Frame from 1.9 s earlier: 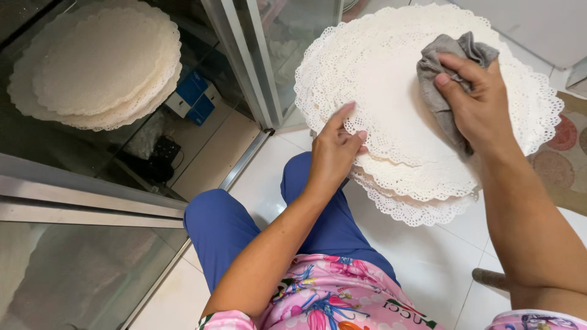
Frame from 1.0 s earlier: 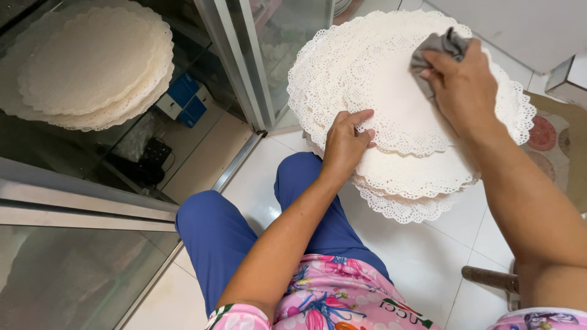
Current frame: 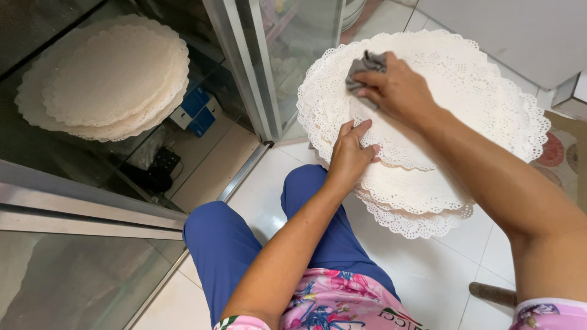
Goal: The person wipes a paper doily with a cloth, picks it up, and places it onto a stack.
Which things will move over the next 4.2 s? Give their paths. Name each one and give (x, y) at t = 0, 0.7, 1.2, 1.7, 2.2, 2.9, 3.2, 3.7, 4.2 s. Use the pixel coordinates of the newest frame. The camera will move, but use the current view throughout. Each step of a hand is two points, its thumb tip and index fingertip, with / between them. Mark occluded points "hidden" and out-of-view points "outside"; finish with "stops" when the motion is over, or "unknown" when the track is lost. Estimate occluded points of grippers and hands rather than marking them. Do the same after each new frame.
grey cloth: (367, 72) (449, 32) (403, 104) (477, 67) (532, 35) (427, 26) (307, 38) (186, 41) (169, 69)
white round paper doily: (410, 115) (409, 115) (408, 116) (413, 114) (425, 112) (333, 63) (220, 66) (91, 59) (91, 71)
left hand: (376, 146)/(369, 122) (380, 147)/(371, 122) (378, 148)/(369, 122) (381, 146)/(373, 120) (387, 138)/(376, 110) (300, 117)/(283, 89) (212, 120)/(193, 99) (114, 103)/(87, 92) (104, 109)/(78, 102)
right hand: (356, 95)/(354, 78) (443, 27)/(444, 10) (385, 124)/(382, 111) (465, 72)/(469, 60) (513, 32)/(520, 14) (410, 14)/outside (293, 36)/(283, 17) (174, 43)/(163, 28) (153, 57)/(154, 48)

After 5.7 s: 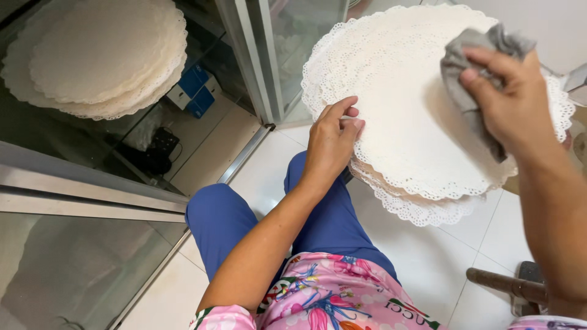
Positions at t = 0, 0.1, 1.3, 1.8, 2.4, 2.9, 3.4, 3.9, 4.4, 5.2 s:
grey cloth: (475, 78) (469, 89) (459, 86) (460, 87) (459, 85) (462, 83) (523, 43) (413, 81) (439, 66) (410, 34)
white round paper doily: (417, 124) (417, 124) (417, 124) (417, 124) (427, 121) (432, 122) (445, 106) (463, 68) (440, 99) (437, 101)
left hand: (355, 122)/(358, 102) (355, 125)/(356, 101) (355, 125)/(362, 109) (359, 123)/(362, 106) (364, 126)/(367, 103) (387, 116)/(375, 113) (379, 106)/(360, 119) (384, 105)/(385, 101) (384, 118)/(378, 111) (387, 113)/(376, 119)
right hand: (463, 75)/(464, 50) (456, 91)/(456, 68) (446, 90)/(447, 70) (448, 90)/(448, 70) (448, 90)/(449, 71) (449, 88)/(452, 67) (501, 46)/(509, 17) (398, 101)/(392, 77) (418, 86)/(420, 69) (394, 39)/(406, 26)

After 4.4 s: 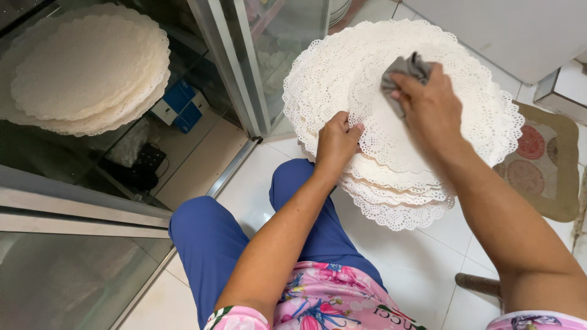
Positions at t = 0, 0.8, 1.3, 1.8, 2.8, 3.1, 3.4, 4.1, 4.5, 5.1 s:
grey cloth: (404, 77) (374, 48) (389, 48) (471, 32) (484, 95) (512, 40) (359, 87) (404, 45) (453, 47) (387, 91)
left hand: (358, 126)/(353, 120) (361, 122)/(351, 128) (360, 123)/(342, 133) (358, 124)/(340, 132) (360, 124)/(347, 115) (359, 125)/(352, 128) (359, 127)/(356, 128) (360, 124)/(353, 125) (360, 125)/(346, 132) (353, 129)/(352, 126)
right hand: (387, 96)/(388, 80) (359, 53)/(372, 42) (374, 69)/(376, 51) (454, 45)/(463, 28) (468, 101)/(475, 87) (484, 55)/(495, 30) (351, 110)/(346, 90) (391, 60)/(394, 43) (439, 55)/(443, 40) (368, 104)/(367, 87)

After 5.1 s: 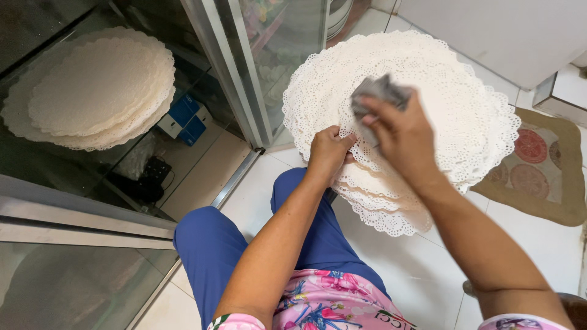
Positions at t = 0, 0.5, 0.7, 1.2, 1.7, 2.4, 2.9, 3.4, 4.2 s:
grey cloth: (378, 103) (393, 110) (419, 104) (486, 90) (472, 27) (190, 42) (134, 50) (134, 62) (233, 43)
white round paper doily: (405, 117) (406, 119) (406, 118) (407, 118) (401, 112) (140, 72) (73, 71) (80, 78) (96, 86)
left hand: (350, 139)/(348, 136) (352, 138)/(346, 133) (352, 138)/(346, 134) (353, 137)/(343, 127) (349, 129)/(329, 138) (114, 119)/(111, 113) (59, 119)/(55, 120) (54, 119)/(44, 120) (71, 116)/(28, 103)
right hand: (361, 115)/(359, 99) (381, 125)/(383, 112) (407, 117)/(411, 102) (471, 97)/(479, 85) (452, 33)/(453, 10) (186, 56)/(173, 37) (128, 61)/(120, 45) (123, 69)/(123, 57) (224, 44)/(210, 31)

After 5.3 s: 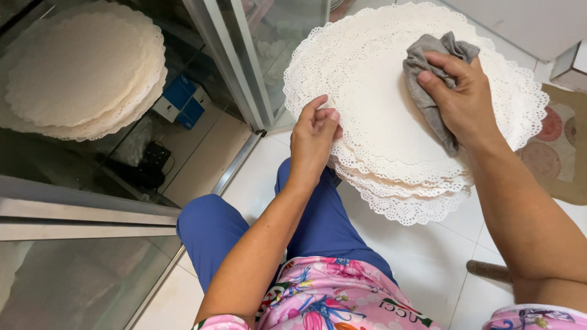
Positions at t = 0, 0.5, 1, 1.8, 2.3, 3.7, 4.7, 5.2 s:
grey cloth: (435, 73) (436, 74) (386, 87) (470, 38) (343, 60) (445, 15) (473, 47) (406, 20)
white round paper doily: (399, 105) (399, 105) (414, 96) (419, 91) (414, 90) (409, 94) stops
left hand: (332, 114)/(327, 98) (334, 92)/(338, 73) (370, 122)/(367, 119) (373, 126)/(376, 111) (374, 126)/(372, 108) stops
right hand: (422, 74)/(426, 53) (425, 76)/(427, 55) (372, 107)/(367, 83) (454, 48)/(462, 30) (341, 83)/(331, 68) (426, 31)/(424, 9) (455, 62)/(464, 43) (395, 45)/(390, 21)

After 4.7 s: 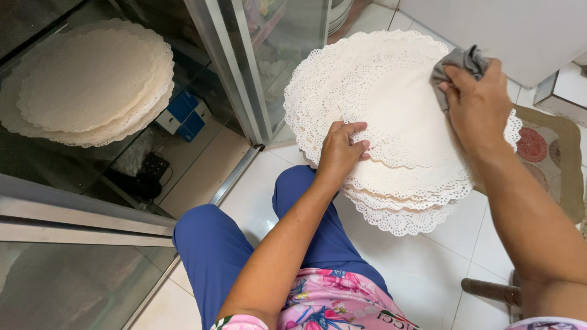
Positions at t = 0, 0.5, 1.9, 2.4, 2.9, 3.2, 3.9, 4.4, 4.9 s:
grey cloth: (457, 72) (397, 46) (495, 49) (464, 16) (276, 42) (213, 44) (144, 64) (145, 67) (266, 54)
white round paper doily: (402, 110) (400, 110) (414, 111) (375, 88) (207, 67) (112, 62) (61, 77) (62, 78) (77, 79)
left hand: (368, 142)/(365, 125) (365, 142)/(364, 126) (366, 141)/(367, 124) (343, 127)/(337, 98) (207, 119)/(192, 98) (132, 114)/(113, 100) (77, 115)/(57, 109) (84, 123)/(43, 114) (177, 112)/(147, 88)
right hand: (442, 84)/(449, 67) (387, 67)/(383, 46) (478, 63)/(482, 51) (450, 9)/outside (265, 48)/(258, 29) (204, 52)/(195, 35) (131, 62)/(130, 50) (137, 70)/(134, 60) (254, 46)/(248, 30)

